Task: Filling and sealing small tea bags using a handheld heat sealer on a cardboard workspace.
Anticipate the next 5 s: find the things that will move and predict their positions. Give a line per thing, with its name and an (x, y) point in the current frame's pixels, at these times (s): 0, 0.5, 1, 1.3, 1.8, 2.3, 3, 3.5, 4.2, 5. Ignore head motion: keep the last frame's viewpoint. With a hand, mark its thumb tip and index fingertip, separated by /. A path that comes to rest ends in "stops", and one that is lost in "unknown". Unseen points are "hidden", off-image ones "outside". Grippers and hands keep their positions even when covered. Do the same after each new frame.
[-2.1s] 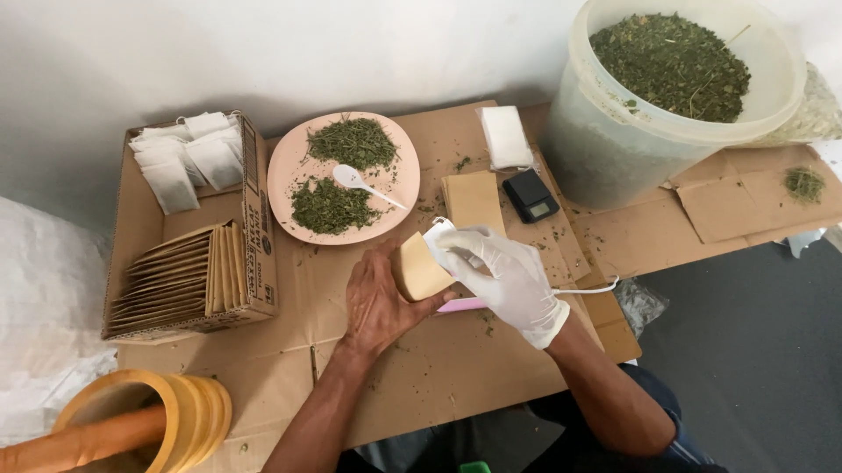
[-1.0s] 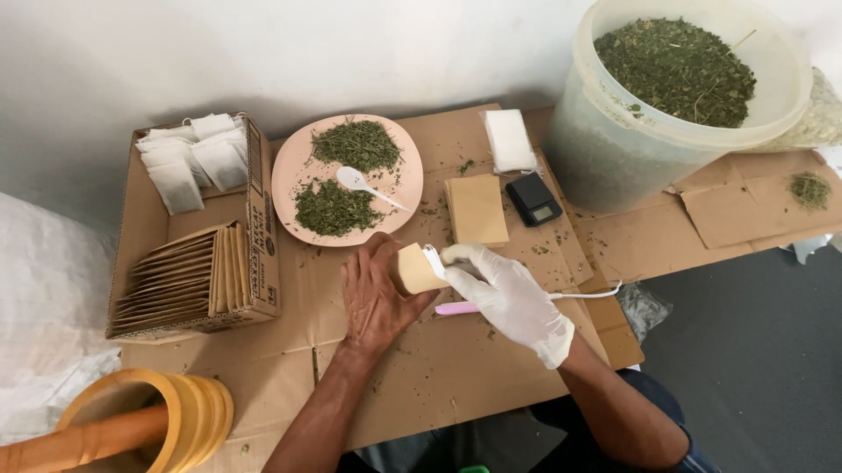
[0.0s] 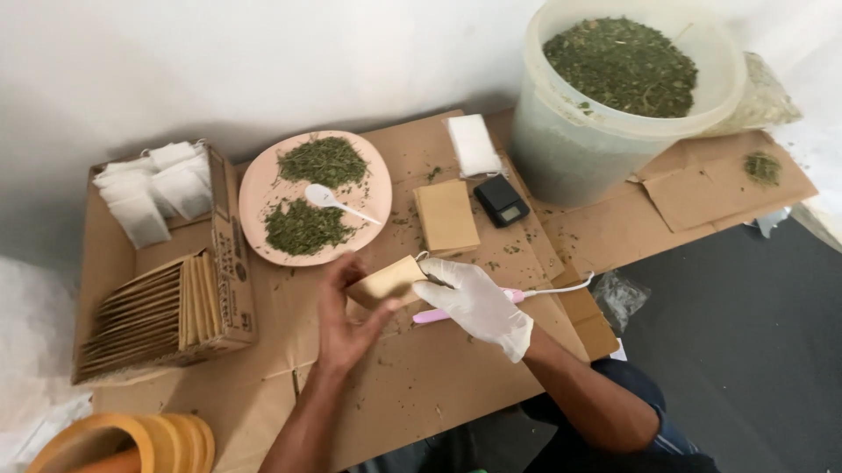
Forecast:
brown kraft paper pouch: (387, 282) (382, 286) (384, 294) (383, 293) (382, 298) (379, 299) (386, 292) (376, 279) stops
left hand: (400, 300)/(355, 251) (320, 274)/(354, 252) (319, 281)/(367, 265) (317, 276)/(367, 262) (317, 283)/(363, 265) (361, 287)/(350, 250) (380, 289)/(383, 258) (357, 293)/(357, 274) (363, 290)/(363, 273) (366, 286)/(365, 265)
right hand: (409, 296)/(406, 285) (404, 298)/(387, 289) (396, 313)/(374, 298) (396, 311)/(375, 292) (396, 319)/(370, 299) (388, 329)/(360, 309) (409, 311)/(392, 302) (450, 248)/(443, 219) (414, 278)/(403, 270) (405, 290)/(405, 263)

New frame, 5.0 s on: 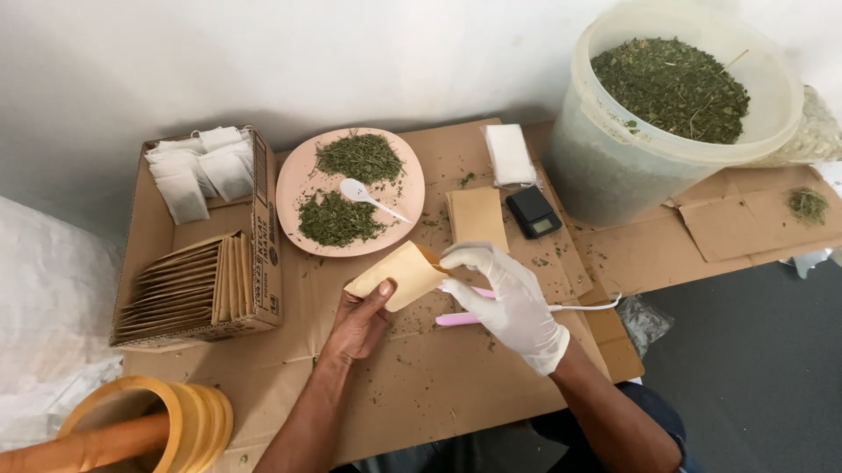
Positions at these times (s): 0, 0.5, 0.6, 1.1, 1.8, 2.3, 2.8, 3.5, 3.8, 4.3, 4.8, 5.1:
brown kraft paper pouch: (400, 277) (402, 281) (405, 281) (423, 300) (412, 327) (413, 326) (413, 328) (422, 332) (419, 334) (414, 336) (414, 335) (425, 294)
left hand: (394, 281)/(394, 261) (403, 292)/(401, 271) (405, 292)/(402, 271) (422, 303)/(426, 275) (418, 303)/(421, 286) (415, 296)/(422, 281) (416, 289)/(422, 282) (410, 296)/(415, 291) (405, 296)/(407, 292) (407, 299)/(408, 300) (409, 298)/(409, 297) (416, 320)/(420, 287)
right hand: (437, 288)/(439, 261) (440, 291)/(435, 283) (444, 288)/(443, 275) (443, 281)/(437, 279) (430, 300)/(426, 291) (427, 298)/(423, 284) (431, 303)/(432, 293) (431, 299)/(429, 297) (431, 300)/(427, 300) (432, 303)/(425, 295) (430, 301)/(427, 303) (448, 273)/(446, 274)

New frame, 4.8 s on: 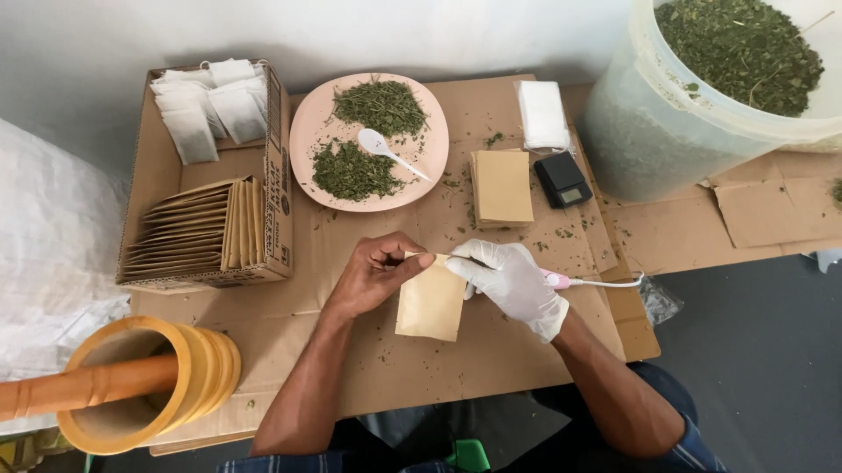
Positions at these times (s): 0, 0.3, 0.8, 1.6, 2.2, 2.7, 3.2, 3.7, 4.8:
brown kraft paper pouch: (432, 298) (446, 257) (428, 233) (416, 226) (433, 243) (431, 249) (433, 250) (434, 253) (443, 259)
pink handheld heat sealer: (535, 280) (535, 280) (535, 280) (572, 249) (561, 252) (566, 250) (562, 249) (566, 249) (543, 252)
left hand: (429, 260)/(429, 259) (435, 283)/(441, 250) (416, 260)/(415, 233) (401, 248)/(402, 230) (427, 263)/(431, 245) (429, 264)/(432, 246) (432, 265)/(435, 247) (432, 267)/(437, 249) (431, 274)/(434, 233)
right hand: (451, 265)/(448, 267) (472, 237)/(470, 238) (488, 254)/(491, 247) (514, 267)/(531, 216) (475, 267)/(485, 219) (477, 262)/(484, 222) (476, 261)/(482, 223) (475, 261)/(482, 224) (475, 267)/(472, 238)

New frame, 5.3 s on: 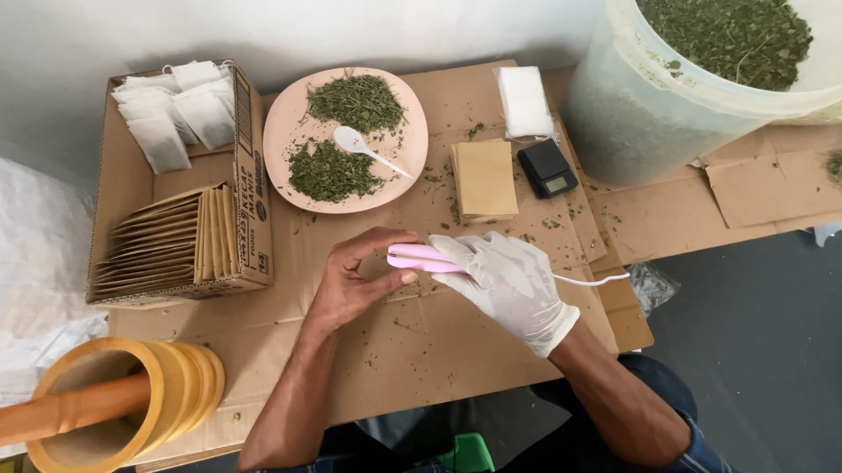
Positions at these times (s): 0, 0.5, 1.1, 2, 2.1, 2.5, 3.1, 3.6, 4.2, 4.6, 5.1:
brown kraft paper pouch: (416, 266) (410, 274) (417, 278) (419, 257) (418, 254) (419, 246) (414, 244) (414, 249) (417, 247) (412, 254) (413, 254)
pink handheld heat sealer: (442, 261) (441, 263) (443, 266) (459, 235) (461, 232) (473, 244) (471, 245) (457, 230) (455, 233) stops
left hand: (417, 277)/(417, 235) (417, 278)/(413, 245) (416, 272)/(414, 244) (398, 254)/(408, 239) (404, 270)/(404, 249) (419, 274)/(417, 251) (411, 268)/(407, 234) (386, 262)/(398, 249) (379, 233)/(404, 216) (382, 238)/(396, 219) (384, 231)/(399, 221)
right hand: (441, 272)/(440, 246) (439, 275)/(430, 244) (439, 279)/(431, 249) (458, 241)/(447, 225) (462, 236)/(452, 224) (465, 232)/(447, 243) (462, 228)/(447, 246) (453, 239)/(456, 207) (451, 244)/(454, 212) (442, 246)/(447, 213) (447, 248)/(444, 224)

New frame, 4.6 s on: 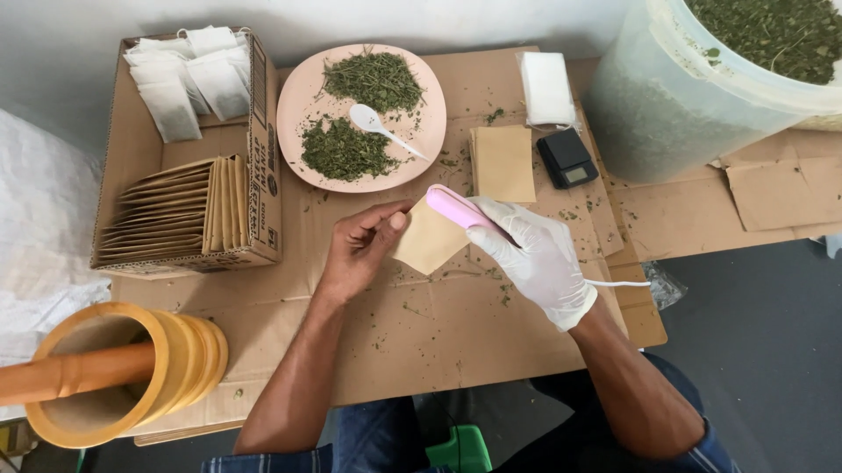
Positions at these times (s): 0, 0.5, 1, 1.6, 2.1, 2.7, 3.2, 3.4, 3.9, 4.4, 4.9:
pink handheld heat sealer: (471, 218) (471, 220) (473, 224) (478, 237) (482, 242) (479, 235) (473, 222) (469, 219) (461, 232) stops
left hand: (400, 217)/(415, 199) (402, 210)/(419, 201) (406, 212)/(422, 206) (405, 215)/(422, 210) (407, 218)/(425, 212) (405, 218)/(423, 214) (405, 214)/(423, 206) (406, 216)/(423, 205) (418, 240)/(420, 193) (422, 239)/(426, 198) (422, 239)/(426, 202)
right hand: (463, 228)/(469, 194) (466, 231)/(464, 206) (477, 228)/(465, 219) (478, 227)/(458, 237) (477, 227)/(457, 240) (479, 226)/(461, 224) (472, 226)/(466, 209) (463, 227)/(468, 193) (465, 242)/(464, 212) stops

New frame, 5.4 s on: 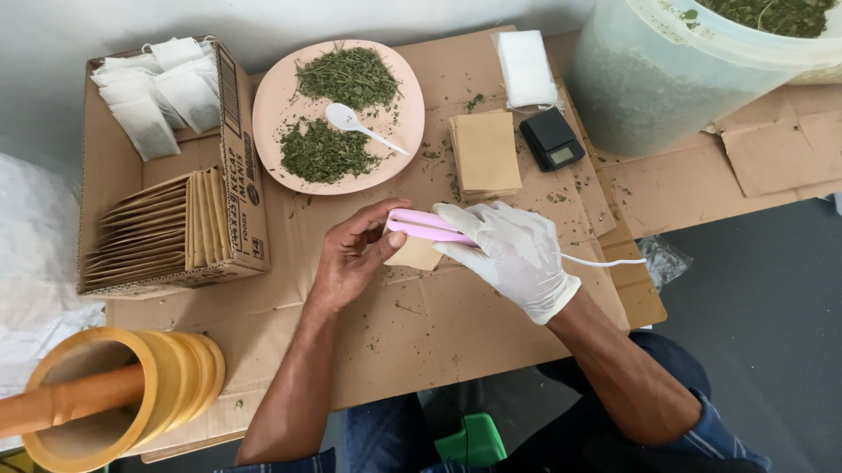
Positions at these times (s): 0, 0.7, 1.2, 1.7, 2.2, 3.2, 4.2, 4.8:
brown kraft paper pouch: (416, 248) (416, 251) (416, 251) (416, 252) (415, 243) (413, 240) (354, 194) (358, 197)
pink handheld heat sealer: (442, 229) (443, 230) (442, 228) (442, 229) (444, 224) (448, 218) (462, 226) (453, 235)
left hand: (404, 237)/(406, 202) (402, 236)/(404, 203) (402, 235)/(403, 202) (403, 235)/(403, 201) (399, 231)/(403, 193) (394, 222)/(410, 211) (318, 193)/(332, 189) (320, 193)/(336, 192)
right hand: (445, 239)/(440, 211) (445, 241)/(441, 210) (444, 240)/(443, 212) (444, 240)/(442, 212) (447, 235)/(444, 205) (441, 234)/(445, 195) (456, 245)/(455, 208) (449, 256)/(448, 207)

